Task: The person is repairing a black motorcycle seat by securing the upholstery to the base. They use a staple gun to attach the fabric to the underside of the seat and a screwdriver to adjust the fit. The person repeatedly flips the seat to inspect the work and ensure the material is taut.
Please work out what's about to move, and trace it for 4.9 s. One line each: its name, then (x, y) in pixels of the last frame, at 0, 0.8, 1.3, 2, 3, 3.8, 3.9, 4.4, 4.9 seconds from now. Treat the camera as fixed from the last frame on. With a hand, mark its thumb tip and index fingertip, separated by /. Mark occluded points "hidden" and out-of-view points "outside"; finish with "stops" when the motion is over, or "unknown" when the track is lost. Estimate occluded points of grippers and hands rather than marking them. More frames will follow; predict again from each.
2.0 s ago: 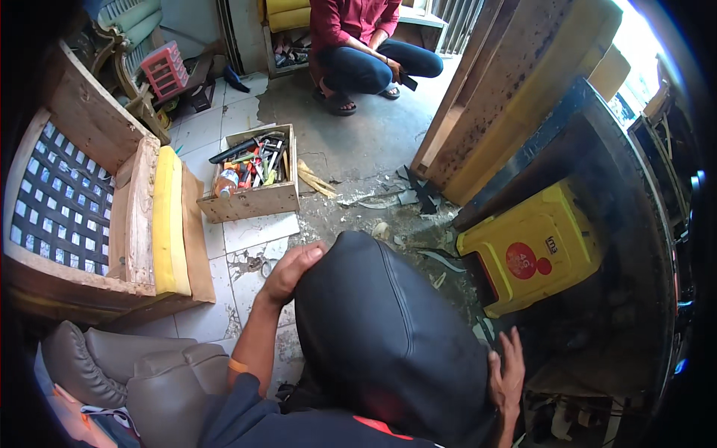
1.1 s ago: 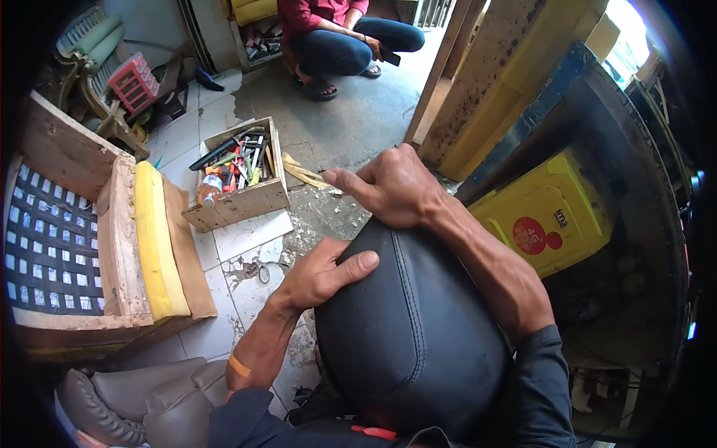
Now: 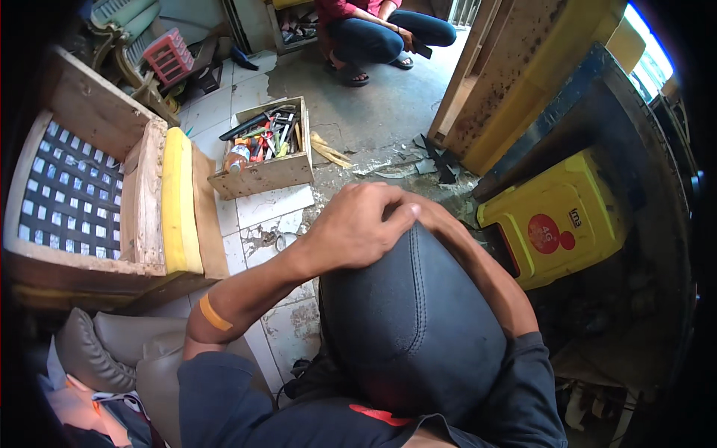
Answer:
black motorcycle seat: (409, 319) (419, 322) (441, 290) (439, 310) (433, 295) (416, 293) (414, 293) (407, 288) (454, 311)
blue pneumatic staple gun: hidden hidden (446, 429) hidden (430, 421) (474, 431) (470, 425) (474, 401) (439, 411)
left hand: (415, 209)/(398, 210) (371, 183)/(363, 200) (321, 106)/(321, 130) (463, 446)/(479, 415) (466, 384)/(479, 382) (466, 370)/(477, 373) (467, 372)/(477, 375) (471, 368)/(474, 368) (422, 431)/(452, 398)
right hand: (373, 213)/(364, 204) (556, 382)/(554, 386) (560, 372)/(549, 360) (473, 265)/(422, 231) (421, 420)/(441, 420) (487, 439)/(504, 417) (484, 438)/(498, 416) (489, 421)/(497, 405) (437, 415)/(452, 412)

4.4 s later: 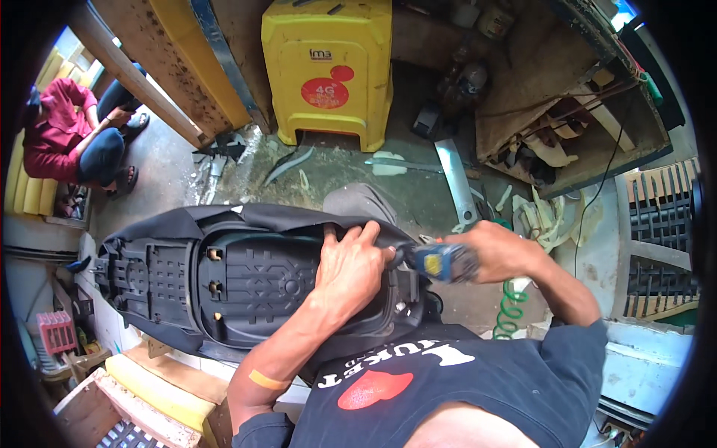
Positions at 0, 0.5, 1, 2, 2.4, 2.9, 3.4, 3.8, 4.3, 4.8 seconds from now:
black motorcycle seat: (258, 282) (283, 268) (293, 287) (200, 414) (176, 390) (77, 328) (66, 292) (88, 305) (141, 373) (256, 286)
blue pneumatic staple gun: (441, 261) (455, 273) hidden hidden hidden hidden hidden hidden hidden hidden
left hand: (384, 261)/(390, 255) (385, 365)/(374, 318) (187, 354)/(234, 316) (205, 421)/(170, 403) (146, 381)/(138, 379) (110, 345)/(60, 326) unknown
right hand: (466, 270)/(456, 250) (454, 280)/(462, 264) (445, 191)/(326, 184) (199, 398)/(167, 377) (152, 356)/(139, 339) (97, 335)/(57, 312) unknown

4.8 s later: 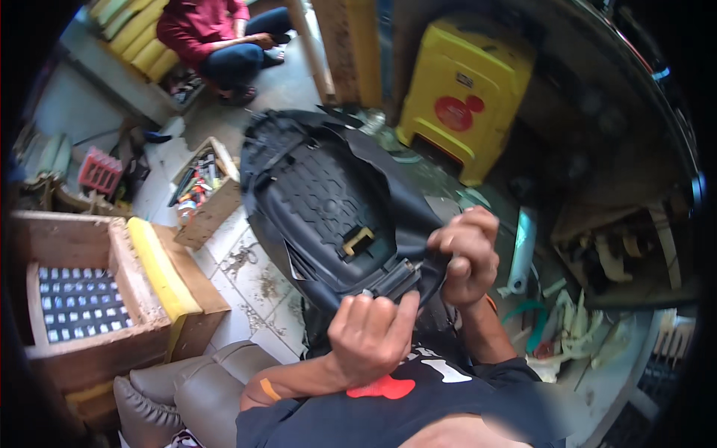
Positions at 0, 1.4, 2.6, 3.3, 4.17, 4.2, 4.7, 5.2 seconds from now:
black motorcycle seat: (336, 213) (349, 183) (344, 181) (347, 183) (337, 185) (337, 183) (328, 183) (330, 183)
blue pneumatic staple gun: hidden (473, 281) (460, 286) (468, 293) (463, 304) (463, 303) (466, 301) (463, 306)
left hand: (408, 309)/(410, 294) (435, 294)/(431, 294) (424, 306)/(431, 291) (428, 305)/(432, 296) (410, 298)/(422, 284) (411, 298)/(422, 285) (412, 297)/(421, 285) (412, 292)/(414, 288)
right hand: (457, 254)/(454, 239) (476, 301)/(479, 288) (472, 304)/(475, 293) (471, 313)/(478, 311) (462, 325)/(469, 323) (461, 325)/(468, 324) (463, 324)/(467, 322) (458, 329)/(464, 329)

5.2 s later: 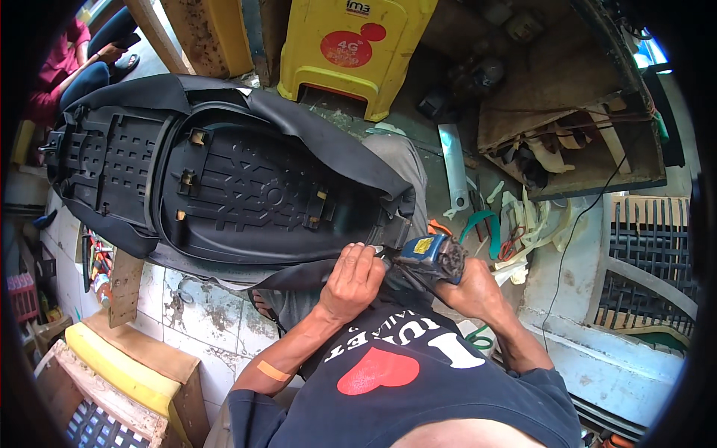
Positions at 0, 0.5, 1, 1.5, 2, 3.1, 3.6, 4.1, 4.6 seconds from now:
black motorcycle seat: (230, 183) (235, 183) (254, 179) (245, 179) (241, 179) (242, 180) (259, 186) (298, 189) (297, 192)
blue pneumatic staple gun: (432, 256) (437, 261) (470, 251) (453, 236) (450, 228) (453, 238) (493, 222) (456, 277) (464, 284)
left hand: (373, 264)/(374, 259) (366, 269)/(374, 245) (362, 281)/(375, 243) (365, 270)/(374, 244) (362, 272)/(371, 249) (361, 284)/(374, 250) (375, 286)/(384, 252) (383, 293)/(375, 252) (394, 286)/(390, 245)
right hand: (440, 282)/(443, 278) (444, 288)/(447, 282) (465, 265)/(461, 239) (461, 247)/(457, 229) (454, 244)/(452, 225) (464, 233)/(455, 220) (473, 234)/(469, 220) (442, 286)/(455, 274) (423, 219)/(427, 208)

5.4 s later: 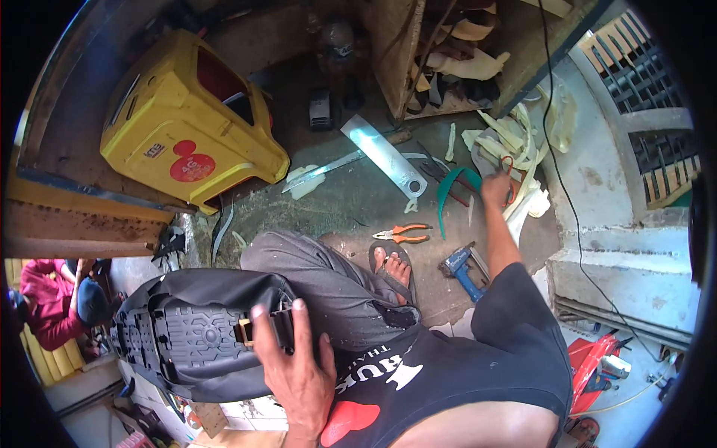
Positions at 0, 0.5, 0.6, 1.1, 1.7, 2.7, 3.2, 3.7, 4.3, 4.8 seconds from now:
orange-handled scissors: (505, 175) (490, 193) (503, 178) (364, 286) (261, 329) (272, 312) (279, 311) (328, 306) (347, 293) (351, 292)
left hand: (316, 344)/(293, 302) (322, 333)/(303, 301) (326, 331)/(311, 303) (335, 320)/(320, 295) (335, 316)/(320, 292) (326, 312)/(313, 291) (328, 316)/(315, 297) (330, 315)/(316, 294) (326, 322)/(315, 300) (329, 316)/(316, 297)
right hand: (488, 176)/(494, 175) (501, 182)/(505, 181) (502, 181)/(501, 178) (389, 244)/(379, 222) (324, 299)/(321, 286) (326, 279)/(318, 272) (308, 290)/(329, 281) (308, 284)/(317, 275) (304, 288)/(329, 275) (301, 286)/(331, 274)

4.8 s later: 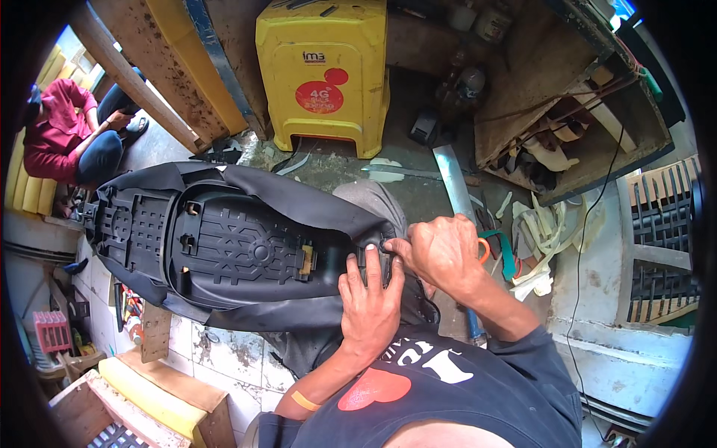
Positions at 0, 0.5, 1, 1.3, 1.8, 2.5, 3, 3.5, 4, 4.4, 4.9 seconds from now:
black motorcycle seat: (237, 246) (240, 246) (238, 247) (239, 248) (243, 247) (256, 248) (277, 240) (257, 242) (250, 248) (246, 250) (240, 246)
orange-handled scissors: (478, 249) (442, 250) (417, 235) (412, 236) (414, 232) (474, 269) stops
left hand: (390, 284)/(393, 260) (390, 288)/(397, 260) (393, 285)/(395, 259) (395, 284)/(394, 257) (396, 283)/(393, 251) (394, 284)/(378, 248) (356, 212)/(378, 201) (365, 235)/(382, 222) (376, 233)/(376, 223) (361, 249)/(378, 234) (357, 256)/(373, 242)
right hand: (394, 242)/(420, 246) (421, 218)/(426, 219) (400, 249)/(394, 239) (397, 244)/(392, 233) (411, 240)/(421, 233) (398, 248)/(392, 218) (396, 257)/(392, 206) (390, 255)/(388, 213) (390, 246)/(385, 219) (383, 241)/(389, 229) (406, 245)/(402, 238)

